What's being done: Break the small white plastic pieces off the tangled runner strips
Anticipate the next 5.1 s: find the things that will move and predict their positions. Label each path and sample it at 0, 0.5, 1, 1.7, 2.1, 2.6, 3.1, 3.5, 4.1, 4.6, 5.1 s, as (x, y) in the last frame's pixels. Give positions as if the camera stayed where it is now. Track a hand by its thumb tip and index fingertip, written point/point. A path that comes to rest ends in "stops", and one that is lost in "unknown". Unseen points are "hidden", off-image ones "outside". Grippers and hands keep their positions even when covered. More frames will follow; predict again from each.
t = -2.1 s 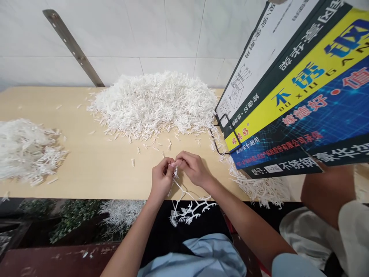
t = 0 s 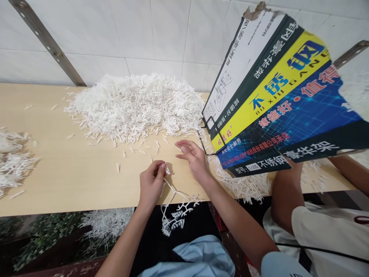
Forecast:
right hand: (181, 146)/(181, 143) (190, 142)/(179, 144) (204, 137)/(195, 156) (205, 140)/(204, 155) (206, 139)/(204, 154) (205, 139)/(203, 153) (205, 139)/(204, 153) (208, 136)/(190, 133) (206, 136)/(184, 130) (208, 136)/(184, 132) (210, 137)/(182, 134)

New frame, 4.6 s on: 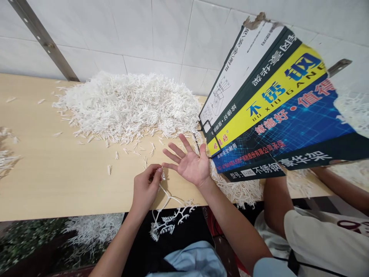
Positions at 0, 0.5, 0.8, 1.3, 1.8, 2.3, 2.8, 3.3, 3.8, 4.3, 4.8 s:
white branched plastic runner strip: (168, 210) (168, 209) (170, 208) (168, 206) (171, 203) (171, 205) (173, 205) (170, 206) (170, 193) (165, 197) (168, 202)
left hand: (161, 168)/(164, 170) (162, 168)/(163, 170) (159, 167)/(159, 168) (156, 165)/(157, 167) (166, 167)/(168, 172) (161, 168)/(161, 174) (166, 170)/(168, 174) (160, 166)/(160, 172) (162, 171)/(159, 165) (161, 169)/(152, 156) (161, 170)/(160, 172)
right hand: (204, 140)/(181, 135) (206, 141)/(178, 137) (185, 149)/(172, 151) (159, 171)/(158, 172) (169, 160)/(169, 167) (171, 155)/(171, 146) (168, 159)/(171, 172) (166, 160)/(163, 152) (175, 158)/(172, 163) (164, 168)/(160, 168) (168, 165)/(164, 156)

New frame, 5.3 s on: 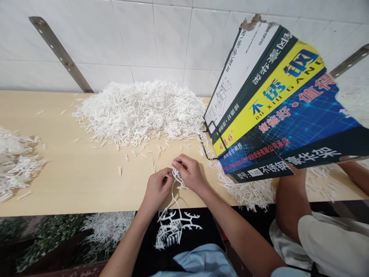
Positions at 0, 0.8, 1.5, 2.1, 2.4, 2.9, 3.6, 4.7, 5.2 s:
white branched plastic runner strip: (175, 212) (172, 212) (172, 212) (177, 199) (181, 203) (183, 204) (189, 198) (181, 210) (185, 206)
left hand: (172, 175)/(174, 181) (174, 176)/(175, 183) (171, 173)/(172, 182) (168, 169)/(169, 170) (171, 170)/(174, 170) (172, 173)/(171, 183) (144, 163)/(163, 155) (170, 172)/(172, 176) (159, 163)/(163, 155)
right hand: (176, 159)/(176, 164) (187, 151)/(185, 161) (190, 148)/(185, 154) (168, 173)/(167, 162) (173, 166)/(173, 164) (173, 170)/(178, 178) (179, 162)/(187, 170) (169, 174)/(178, 179) (177, 161)/(181, 169)

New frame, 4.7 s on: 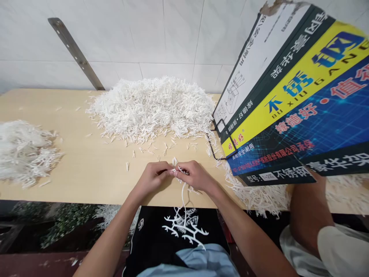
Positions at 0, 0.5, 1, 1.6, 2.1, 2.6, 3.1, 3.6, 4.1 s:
white branched plastic runner strip: (184, 209) (188, 206) (187, 202) (186, 200) (196, 203) (199, 199) (178, 230) (160, 224) (164, 231)
left hand: (174, 170)/(176, 175) (163, 161)/(168, 153) (180, 168)/(181, 171) (181, 164)/(180, 172) (167, 155)/(171, 153) (177, 172)/(181, 166) (164, 198)/(186, 203) (164, 206)/(169, 204) (173, 210)/(177, 197)
right hand: (173, 173)/(182, 178) (182, 160)/(186, 168) (179, 160)/(182, 169) (177, 162)/(182, 167) (187, 161)/(190, 164) (184, 163)/(187, 164) (200, 170)/(196, 176) (202, 206)/(198, 191) (169, 241)/(149, 227)

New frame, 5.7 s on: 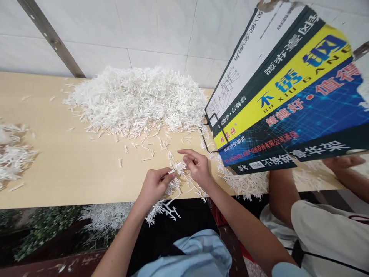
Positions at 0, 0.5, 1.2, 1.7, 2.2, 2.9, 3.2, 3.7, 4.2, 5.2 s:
left hand: (177, 173)/(169, 184) (171, 168)/(161, 179) (169, 171)/(160, 182) (173, 170)/(163, 181) (170, 170)/(164, 181) (168, 169)/(161, 181) (171, 167)/(170, 175) (170, 167)/(166, 177) (173, 169)/(166, 179) (174, 170)/(174, 173)
right hand: (182, 157)/(177, 152) (189, 151)/(179, 153) (195, 147)/(191, 153) (177, 161)/(175, 163) (182, 155)/(175, 147) (191, 146)/(184, 147) (172, 165)/(169, 164) (184, 150)/(179, 147) (181, 156)/(179, 163) (178, 162)/(176, 162)

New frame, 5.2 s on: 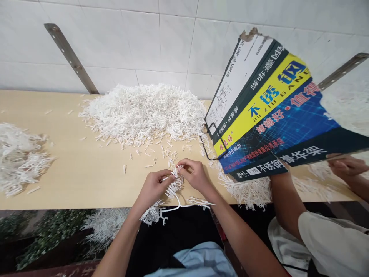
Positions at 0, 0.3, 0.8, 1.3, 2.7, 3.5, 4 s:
white branched plastic runner strip: (173, 196) (173, 196) (175, 197) (174, 205) (168, 208) (172, 203) (171, 206)
left hand: (175, 175)/(175, 179) (172, 172)/(171, 183) (177, 174)/(175, 178) (176, 179)/(169, 192) (171, 180)/(163, 192) stops
right hand: (179, 168)/(177, 168) (180, 170)/(173, 163) (177, 166)/(176, 170) (198, 154)/(193, 163) (198, 154)/(194, 157) (179, 168)/(174, 169) (185, 159)/(178, 153)

